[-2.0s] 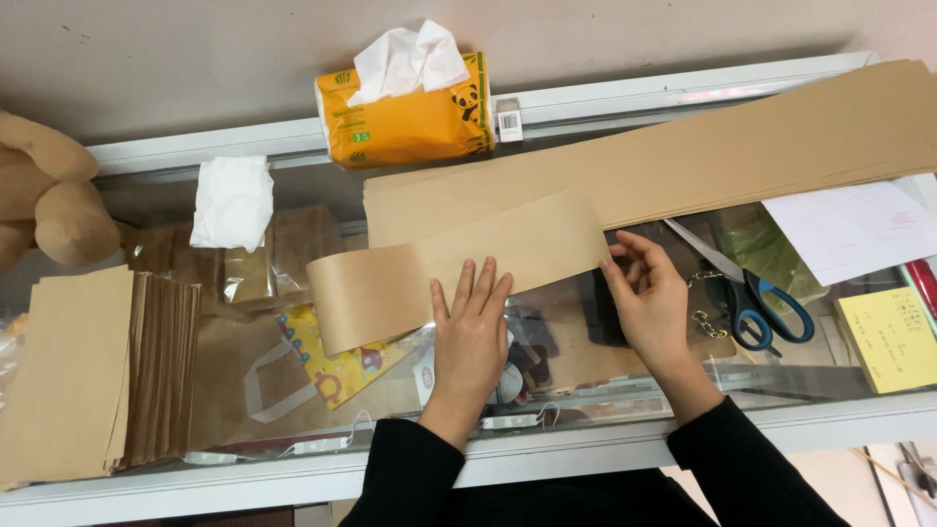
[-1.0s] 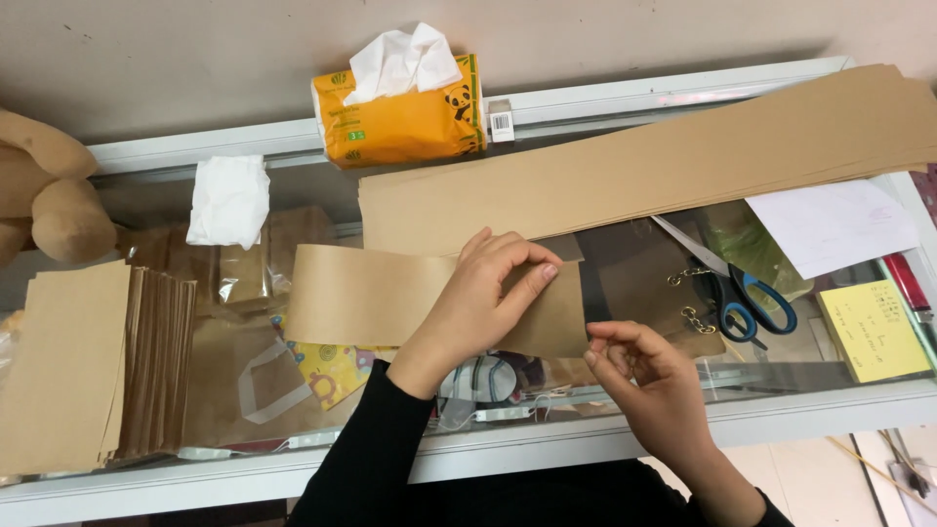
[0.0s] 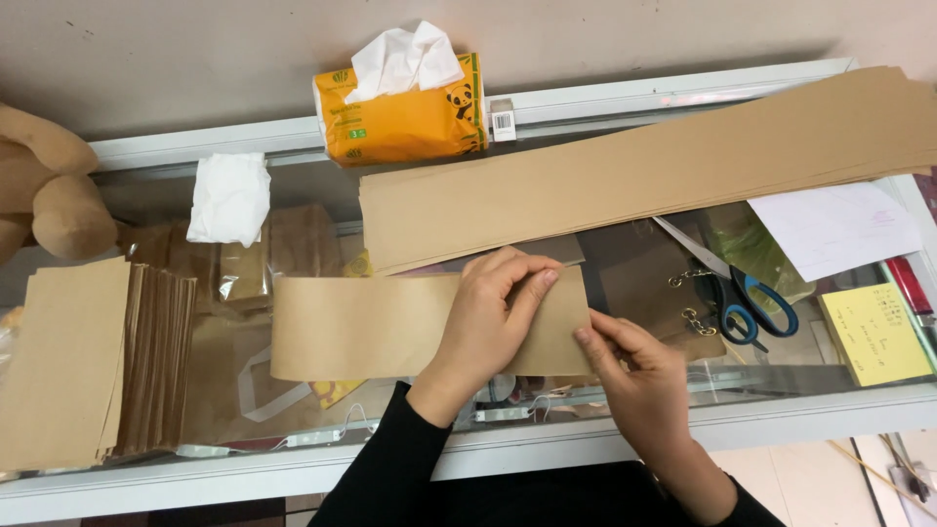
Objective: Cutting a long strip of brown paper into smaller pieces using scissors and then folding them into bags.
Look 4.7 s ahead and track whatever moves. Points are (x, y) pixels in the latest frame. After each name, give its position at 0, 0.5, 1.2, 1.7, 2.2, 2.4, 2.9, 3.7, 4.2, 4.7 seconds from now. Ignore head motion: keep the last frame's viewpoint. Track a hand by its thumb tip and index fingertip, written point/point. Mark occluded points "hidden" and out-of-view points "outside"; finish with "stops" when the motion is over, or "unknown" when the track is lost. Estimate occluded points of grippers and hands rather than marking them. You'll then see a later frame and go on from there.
brown paper strip: (425, 325) (419, 331) (431, 331) (428, 331) (450, 338) (447, 333) (516, 328) (481, 316) (464, 326) (469, 330)
left hand: (549, 274)/(561, 271) (535, 256)/(545, 253) (564, 304)/(565, 265) (517, 339)/(506, 290) (353, 344)/(305, 307) (328, 343)/(284, 310) (381, 404)/(354, 339) (413, 425)/(356, 337) (407, 421)/(327, 332) (425, 414)/(323, 333)
right hand: (582, 339)/(581, 315) (570, 345)/(582, 305) (580, 309)/(581, 308) (583, 309)/(582, 308) (586, 305)/(590, 306) (585, 303)/(590, 303) (659, 264)/(664, 266) (375, 385)/(394, 378) (358, 361)/(379, 358) (340, 359)/(363, 354)

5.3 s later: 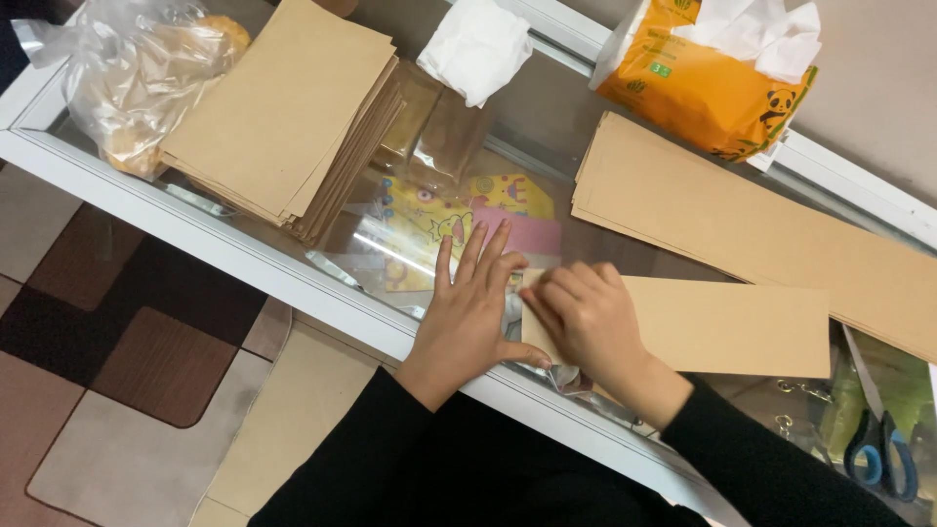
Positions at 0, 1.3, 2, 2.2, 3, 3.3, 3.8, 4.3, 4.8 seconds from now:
brown paper strip: (679, 325) (686, 329) (685, 322) (689, 324) (680, 328) (679, 324) (704, 324) (765, 421) (675, 249)
left hand: (551, 370)/(524, 258) (539, 388)/(533, 273) (545, 366)/(520, 243) (543, 367)/(522, 245) (543, 360)/(535, 242) (539, 350)/(523, 247) (613, 441)/(625, 426) (569, 356)/(661, 309) (651, 250)/(623, 240)
right hand: (525, 290)/(539, 299) (536, 338)/(550, 341) (531, 266)/(548, 276) (536, 273)/(555, 285) (769, 354)/(844, 351) (809, 358)/(835, 359) (840, 378)/(847, 374) outside outside

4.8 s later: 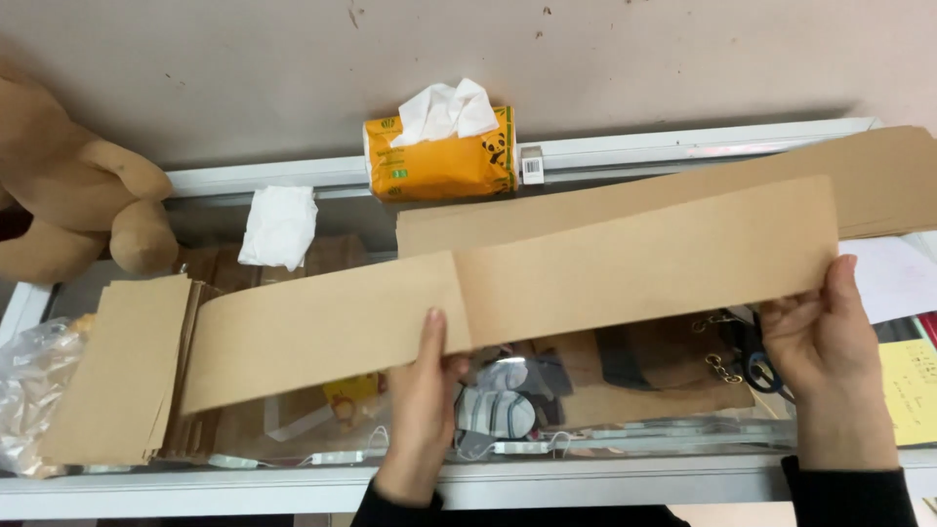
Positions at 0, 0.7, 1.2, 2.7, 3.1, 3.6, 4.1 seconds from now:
brown paper strip: (468, 299) (499, 299) (497, 302) (486, 309) (484, 310) stops
blue and black scissors: (753, 346) (754, 344) (598, 452) (534, 372) stops
left hand: (436, 317)/(435, 311) (493, 321)/(494, 326) (494, 322)/(506, 321) (495, 330)/(505, 356) (493, 330)/(507, 338) stops
right hand: (847, 257)/(807, 236) (754, 377)/(772, 339) (637, 520)/(606, 460) (548, 396)/(527, 389) (547, 398)/(529, 388) (547, 400)/(537, 400) (541, 403)/(531, 399)

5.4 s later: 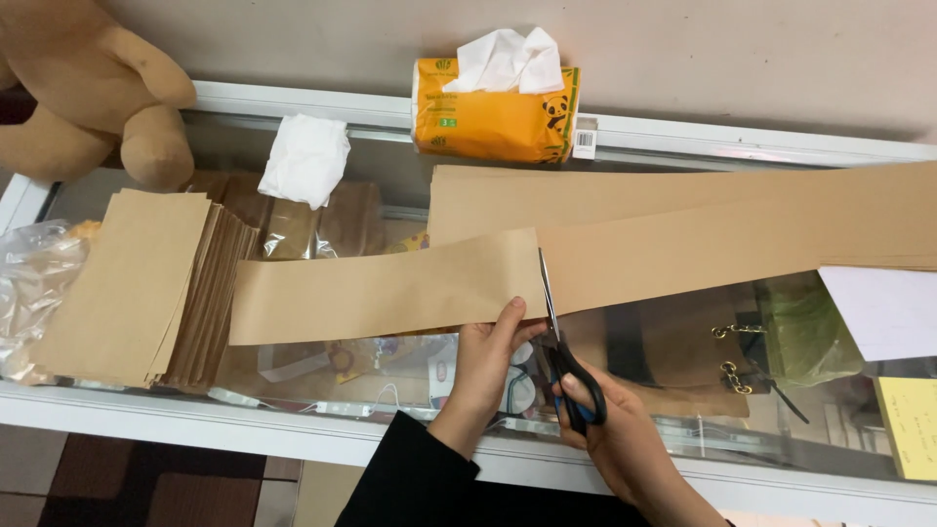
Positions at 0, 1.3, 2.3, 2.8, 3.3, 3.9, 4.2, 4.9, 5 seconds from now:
brown paper strip: (512, 274) (505, 274) (388, 294) (558, 316) (540, 295) (482, 342) (497, 385) (490, 369) (492, 354)
blue and black scissors: (559, 344) (552, 322) (696, 296) (705, 298) stops
left hand: (521, 298)/(532, 316) (519, 298)/(535, 319) (520, 304)/(534, 316) (609, 450)/(594, 443) (482, 382)/(475, 381) (451, 360)/(437, 359) (417, 320)/(447, 280) (436, 286)/(393, 240) (436, 288)/(409, 244)
right hand: (564, 382)/(548, 357) (557, 360)/(545, 329) (691, 345)/(713, 300) (690, 299)/(645, 306) (644, 312)/(625, 307) (578, 407)/(572, 373) (558, 412)/(545, 408) (543, 424)/(533, 425) (549, 397)/(543, 403)

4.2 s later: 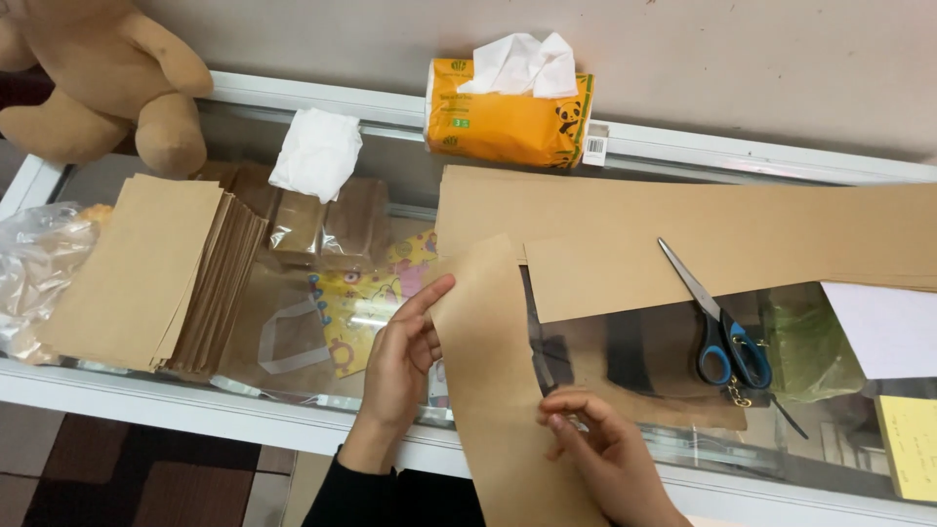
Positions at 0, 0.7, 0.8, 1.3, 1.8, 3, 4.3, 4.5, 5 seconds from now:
brown paper strip: (498, 388) (492, 371) (494, 356) (506, 317) (522, 365) (530, 387) (472, 337) (473, 339) (469, 324)
left hand: (421, 319)/(452, 281) (441, 286)/(400, 239) (441, 288)/(415, 243) (450, 304)/(461, 279) (481, 331)/(498, 322) (482, 367)/(496, 327) (421, 343)/(410, 299) (423, 352)/(402, 300) (429, 390)/(399, 300)
right hand: (557, 417)/(545, 413) (542, 428)/(532, 429) (549, 402)/(542, 408) (562, 350)/(559, 367) (614, 338)/(625, 306) (589, 328)/(589, 324) (551, 325)/(555, 328) (550, 325)/(555, 328) (425, 354)/(434, 350)

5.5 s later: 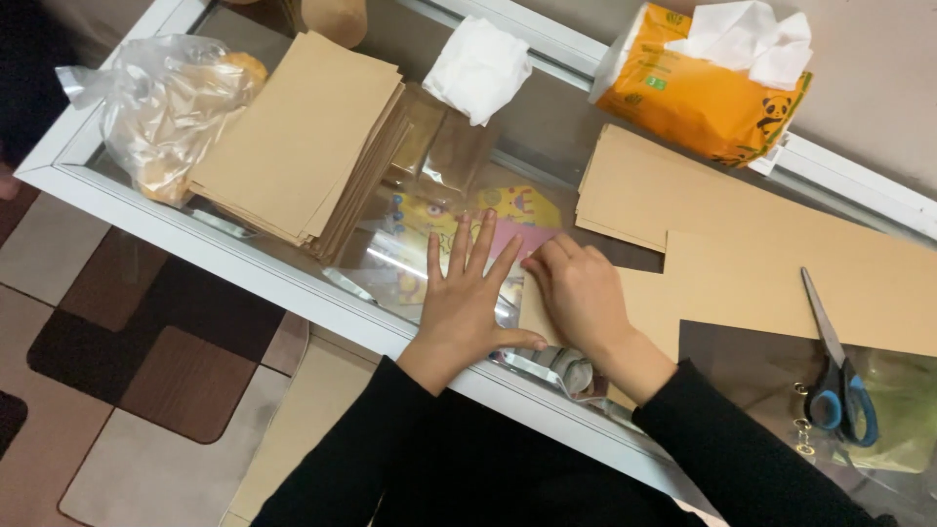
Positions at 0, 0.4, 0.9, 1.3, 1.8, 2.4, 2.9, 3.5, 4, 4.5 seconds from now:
brown paper strip: (622, 307) (601, 299) (607, 291) (614, 307) (615, 321) (617, 318) (599, 325) (584, 332) (559, 293) (667, 329)
left hand: (547, 351)/(520, 244) (538, 353)/(506, 230) (533, 337)/(509, 275) (526, 359)/(511, 313) (515, 359)/(512, 326) (513, 361)/(525, 314) (517, 369)/(524, 318) (512, 360)/(520, 317) (447, 363)/(418, 331) (576, 392)/(607, 399)
right hand: (527, 263)/(542, 267) (519, 305)/(532, 312) (519, 277)/(532, 285) (520, 261)/(541, 276) (515, 295)/(525, 305) (550, 330)/(553, 320) (612, 342)/(671, 345) (643, 340)/(661, 333) (646, 331)/(650, 316) (712, 339)/(716, 341)

